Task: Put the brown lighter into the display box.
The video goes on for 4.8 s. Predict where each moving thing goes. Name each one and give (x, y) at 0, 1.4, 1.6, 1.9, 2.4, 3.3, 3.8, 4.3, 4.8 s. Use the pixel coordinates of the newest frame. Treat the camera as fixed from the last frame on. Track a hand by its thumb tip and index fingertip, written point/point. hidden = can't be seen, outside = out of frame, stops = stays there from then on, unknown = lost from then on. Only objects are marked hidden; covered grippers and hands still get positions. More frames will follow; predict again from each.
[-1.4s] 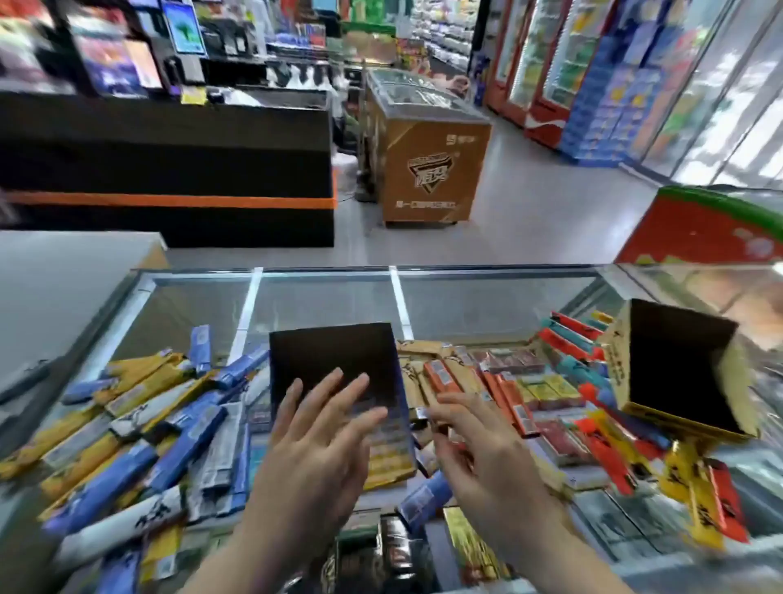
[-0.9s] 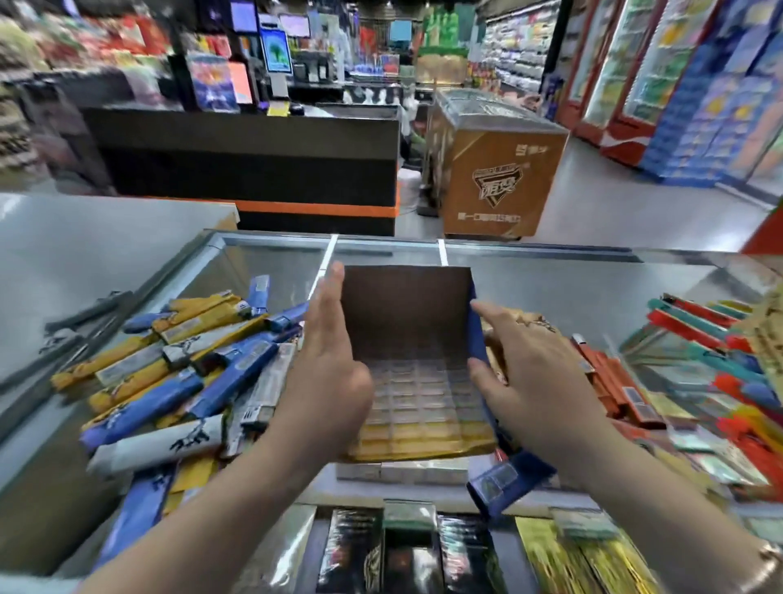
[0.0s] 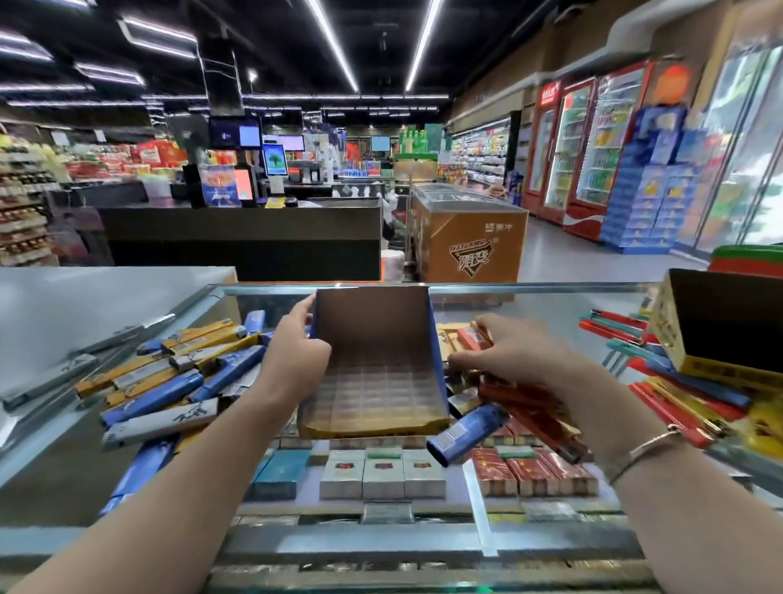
blue and yellow display box: (373, 364) (407, 391) stops
bunch of red lighters: (480, 345) (526, 306) (493, 313) (495, 323) (492, 321) (466, 303) (490, 311) (494, 309) (516, 310)
brown lighter: hidden (482, 323) (468, 389) (452, 362) (420, 307) (397, 313) (429, 314) (430, 318) (430, 322)
left hand: (326, 352)/(325, 291) (393, 323)/(391, 265) (454, 376)/(468, 323) (471, 421)/(506, 399) (441, 324)/(446, 306) (408, 294)/(406, 271) (430, 300)/(440, 281) (422, 303)/(425, 270) (475, 340)/(492, 288)
right hand: (445, 351)/(472, 325) (487, 303)/(499, 291) (458, 310)/(470, 298) (461, 319)/(476, 307) (456, 320)/(468, 308) (437, 325)/(445, 303) (461, 322)/(473, 304) (463, 319)/(474, 304) (485, 293)/(482, 294)

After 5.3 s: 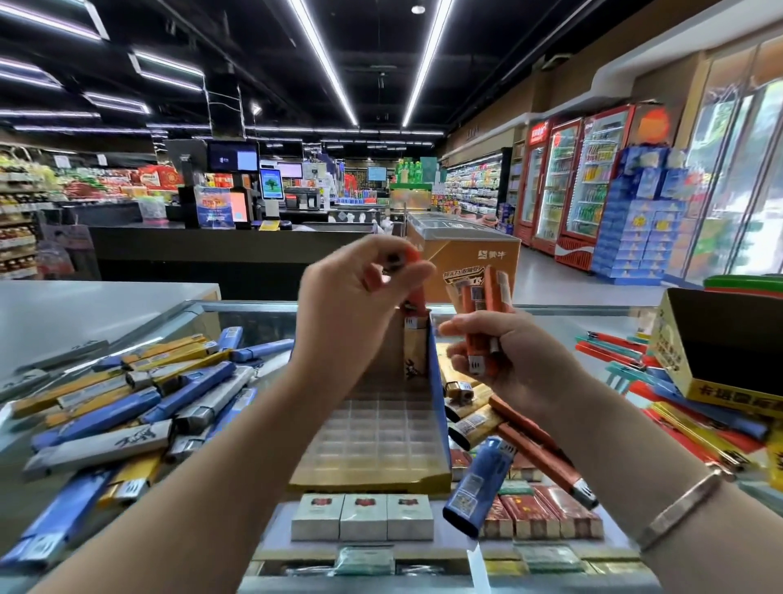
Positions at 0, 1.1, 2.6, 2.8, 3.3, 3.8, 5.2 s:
bunch of red lighters: (485, 318) (476, 329) (513, 306) (509, 303) (508, 326) (503, 329) hidden
red lighter: (411, 282) (390, 344) hidden hidden hidden hidden (391, 343)
brown lighter: hidden hidden (450, 301) (461, 306) (401, 330) (413, 347) (414, 349)
left hand: (432, 270)/(423, 252) (392, 316)/(402, 297) (439, 330)/(437, 316) (464, 334)/(461, 319) (404, 317)/(419, 295) (414, 328)/(424, 307) (418, 268)/(412, 243)
right hand: (445, 325)/(447, 315) (441, 344)/(451, 324) (473, 302)/(469, 290) (468, 303)/(461, 287) (471, 318)/(471, 315) (463, 324)/(464, 319) (474, 296)/(463, 322)

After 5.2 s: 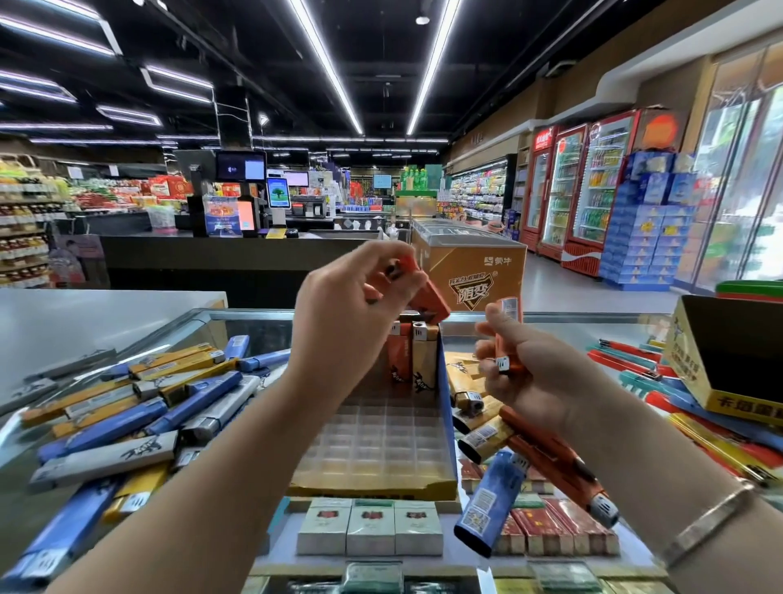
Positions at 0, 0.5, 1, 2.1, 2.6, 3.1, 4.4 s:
red lighter: (420, 291) (390, 351) (398, 362) hidden (400, 357) hidden hidden
red lighter: (508, 337) (491, 345) (488, 348) (452, 317) (379, 309) (394, 355) (401, 360)
left hand: (426, 276)/(420, 251) (403, 327)/(402, 314) (408, 334)/(409, 321) (446, 324)/(449, 309) (382, 307)/(400, 267) (395, 348)/(401, 321) (395, 346)/(401, 304)
right hand: (483, 304)/(472, 331) (472, 326)/(447, 337) (464, 333)/(445, 338) (466, 295)/(445, 318) (432, 366)/(429, 333) (436, 363)/(426, 330) (467, 327)/(473, 298)

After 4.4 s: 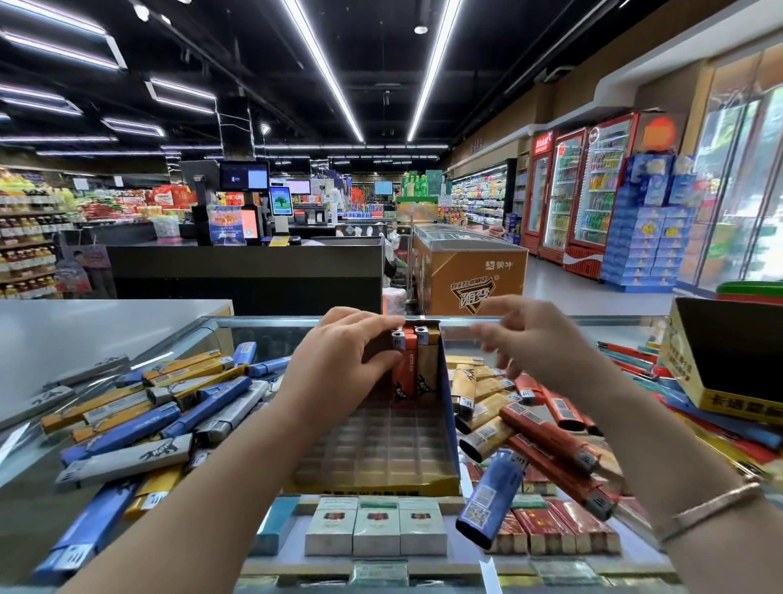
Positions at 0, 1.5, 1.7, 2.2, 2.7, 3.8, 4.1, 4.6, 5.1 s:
bunch of brown lighters: (482, 407) (465, 410) (466, 405) (464, 388) (506, 338) (502, 357) (491, 378) (490, 385) (496, 383)
brown lighter: hidden hidden hidden hidden hidden (410, 298) (413, 358) (425, 374) (426, 373)
left hand: (399, 350)/(403, 309) (391, 353)/(404, 321) (392, 352)/(405, 321) (391, 352)/(404, 320) (393, 354)/(406, 321) (404, 295)/(396, 268) (420, 336)/(419, 319) (422, 350)/(428, 333) (424, 351)/(434, 318)
right hand: (467, 331)/(473, 303) (468, 437)/(472, 396) (476, 444)/(450, 381) (463, 418)/(445, 378) (478, 330)/(494, 301) (471, 315)/(472, 318) (459, 343)/(466, 340) (451, 352)/(461, 346) (457, 342)/(462, 346)

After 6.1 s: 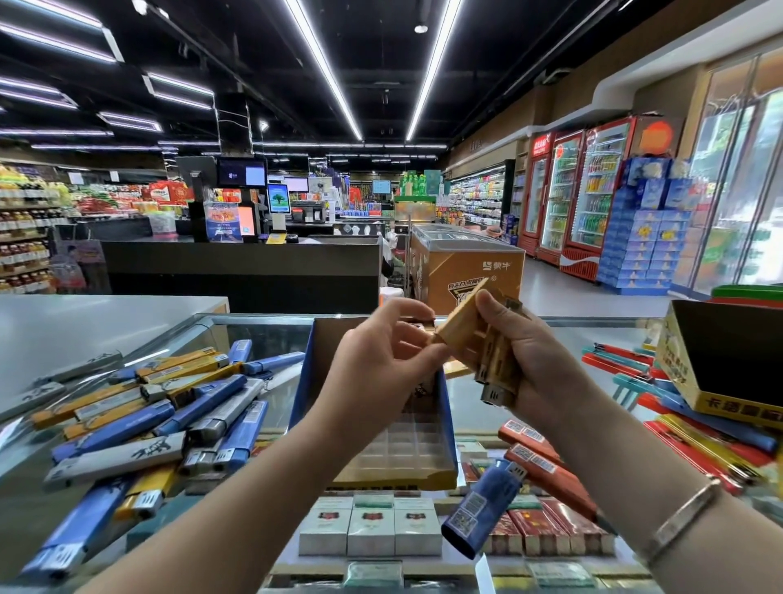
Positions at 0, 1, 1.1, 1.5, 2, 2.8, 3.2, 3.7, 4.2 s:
bunch of brown lighters: (500, 353) (490, 396) (490, 395) (489, 395) (494, 388) (501, 389) (497, 400) (495, 399) hidden
brown lighter: (464, 316) (427, 371) (427, 372) (430, 374) (430, 378) (431, 382) (431, 385) hidden hidden
brown lighter: hidden hidden hidden hidden hidden (467, 355) (425, 337) (433, 385) (436, 390)
left hand: (453, 350)/(445, 321) (421, 345)/(434, 323) (421, 344)/(434, 326) (434, 348)/(441, 336) (419, 352)/(450, 318) (463, 374)/(467, 343) (430, 323)/(417, 295) (448, 365)/(447, 345) (435, 368)/(453, 328)
right hand: (477, 297)/(461, 296) (440, 352)/(445, 361) (438, 354)/(443, 362) (437, 353)/(443, 360) (455, 335)/(452, 348) (463, 324)/(460, 345) (455, 343)/(443, 353) (453, 342)/(438, 349) (476, 328)/(463, 341)

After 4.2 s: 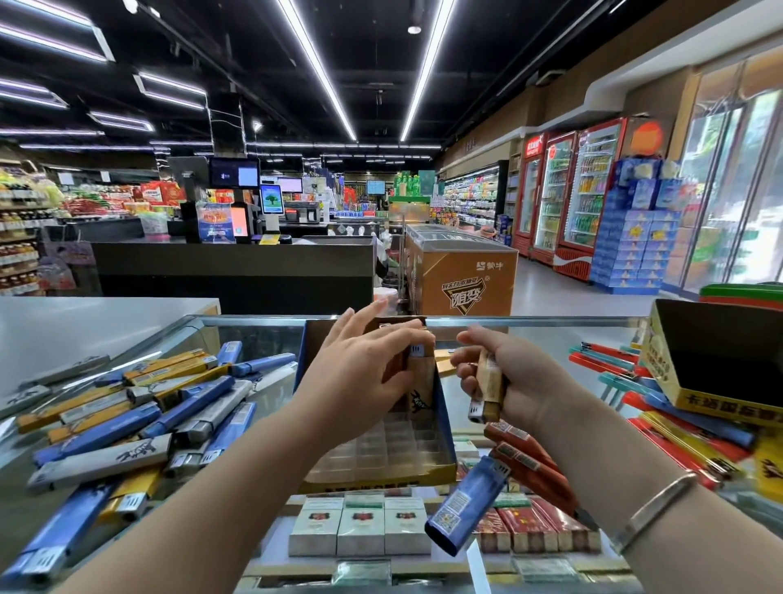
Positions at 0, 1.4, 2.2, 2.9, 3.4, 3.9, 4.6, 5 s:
brown lighter: (487, 385) (410, 358) (423, 394) stops
red lighter: hidden hidden hidden (489, 367) (480, 363) (502, 344) (391, 350) (366, 391)
red lighter: hidden hidden hidden hidden hidden (552, 398) (491, 386) (491, 394)
left hand: (422, 369)/(440, 328) (411, 330)/(422, 306) (430, 367)/(448, 337) (418, 374)/(443, 333) (419, 371)/(442, 333) (418, 372)/(444, 333) (414, 342)/(422, 326) (387, 344)/(393, 340)
right hand: (464, 328)/(450, 341) (442, 346)/(424, 356) (446, 344)/(430, 352) (475, 377)/(510, 367) (497, 371)/(484, 364) (517, 336)/(505, 336) (449, 329)/(442, 330) (446, 349)/(438, 345)

